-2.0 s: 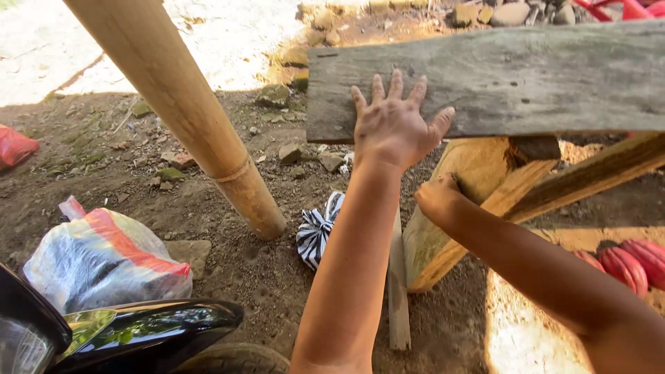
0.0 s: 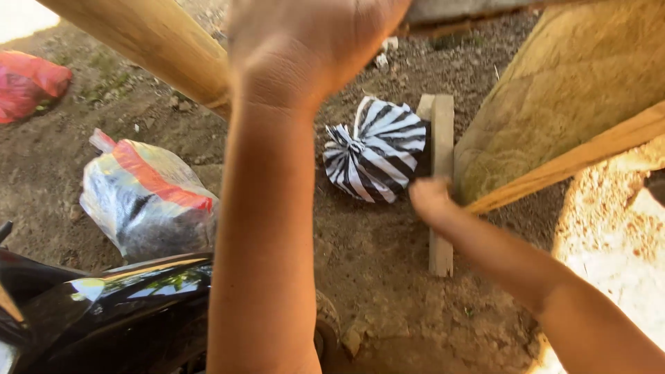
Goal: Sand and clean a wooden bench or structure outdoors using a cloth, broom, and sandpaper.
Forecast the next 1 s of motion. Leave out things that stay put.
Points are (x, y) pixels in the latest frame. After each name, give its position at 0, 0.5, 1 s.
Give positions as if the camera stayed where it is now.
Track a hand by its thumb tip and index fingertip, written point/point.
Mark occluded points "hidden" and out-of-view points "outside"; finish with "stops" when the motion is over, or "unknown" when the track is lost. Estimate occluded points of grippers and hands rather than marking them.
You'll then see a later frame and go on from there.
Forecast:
small grey-brown piece of sandpaper: (441, 184) (431, 240) (436, 227)
right hand: (423, 199)/(428, 197) (445, 261)/(436, 239) (445, 245)/(431, 227)

